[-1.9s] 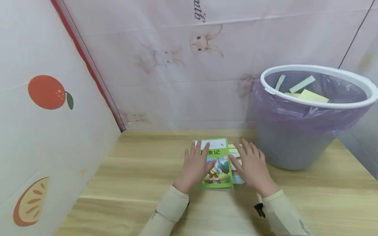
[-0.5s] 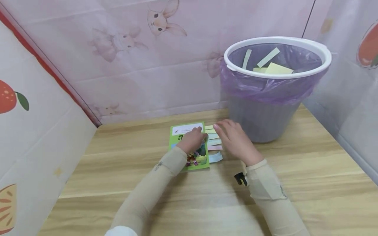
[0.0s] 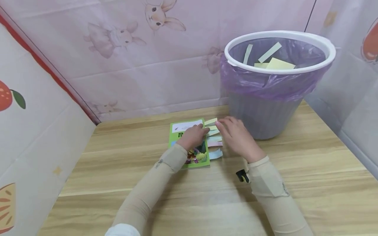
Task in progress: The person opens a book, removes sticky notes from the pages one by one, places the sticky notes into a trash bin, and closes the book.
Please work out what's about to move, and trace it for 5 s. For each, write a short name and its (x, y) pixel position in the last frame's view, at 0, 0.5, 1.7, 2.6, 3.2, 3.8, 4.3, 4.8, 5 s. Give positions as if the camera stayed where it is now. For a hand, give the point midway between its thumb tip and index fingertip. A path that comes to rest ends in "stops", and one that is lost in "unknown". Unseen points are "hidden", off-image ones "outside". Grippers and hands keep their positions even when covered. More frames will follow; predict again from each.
green-covered book: (189, 144) (189, 143) (186, 144) (183, 143) (172, 143) (170, 145) stops
left hand: (205, 133) (202, 133) (186, 125) (169, 122) (146, 133) (170, 156) (165, 160) (169, 152) (169, 151)
right hand: (215, 122) (214, 123) (186, 146) unknown

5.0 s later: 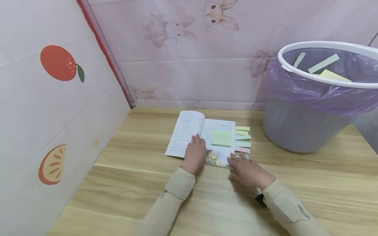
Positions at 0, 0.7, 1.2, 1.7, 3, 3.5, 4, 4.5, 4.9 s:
light green square sticky note: (222, 138) (222, 138) (221, 136) (222, 134) (300, 75) (337, 66) hidden hidden hidden
left hand: (200, 144) (200, 147) (202, 152) (203, 154) stops
right hand: (225, 168) (226, 148) (219, 143) (224, 135) (306, 78) (346, 61) (341, 64) (241, 153) (240, 159)

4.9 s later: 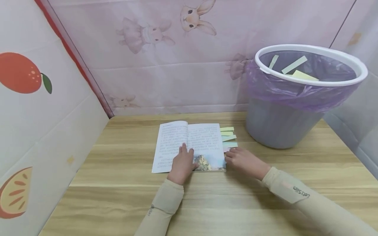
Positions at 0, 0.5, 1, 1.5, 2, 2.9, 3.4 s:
light blue sticky strip: (225, 159) (224, 157) (223, 155) (224, 154) (279, 78) hidden hidden
right hand: (227, 160) (224, 161) (222, 159) (222, 154) (282, 80) (281, 80) (223, 144)

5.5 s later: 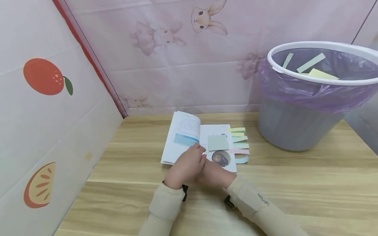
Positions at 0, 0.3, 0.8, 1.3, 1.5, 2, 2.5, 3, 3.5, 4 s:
gray-green square sticky note: (218, 142) (218, 142) (218, 142) (218, 142) (218, 142) (215, 143) (215, 140) (216, 136) (219, 133) (223, 129)
left hand: (202, 157) (198, 160) (196, 158) (195, 160) stops

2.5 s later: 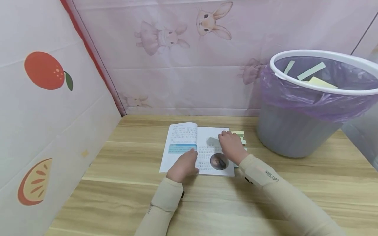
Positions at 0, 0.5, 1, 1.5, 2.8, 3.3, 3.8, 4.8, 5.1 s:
gray-green square sticky note: (215, 142) (216, 139) (219, 135) (223, 131) (315, 68) hidden hidden hidden hidden
pink sticky strip: (238, 155) (238, 155) (238, 155) (238, 155) (238, 155) (238, 155) (238, 155) (232, 154) (231, 152)
right hand: (220, 141) (222, 140) (227, 138) (231, 136) (337, 70) (334, 71) (248, 131) (230, 154) (229, 152)

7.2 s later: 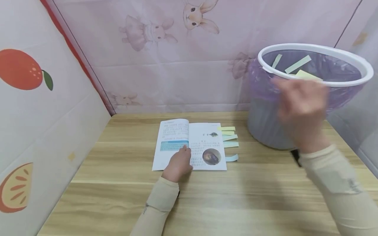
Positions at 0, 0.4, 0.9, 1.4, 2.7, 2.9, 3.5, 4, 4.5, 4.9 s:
right hand: (275, 84) (222, 128) stops

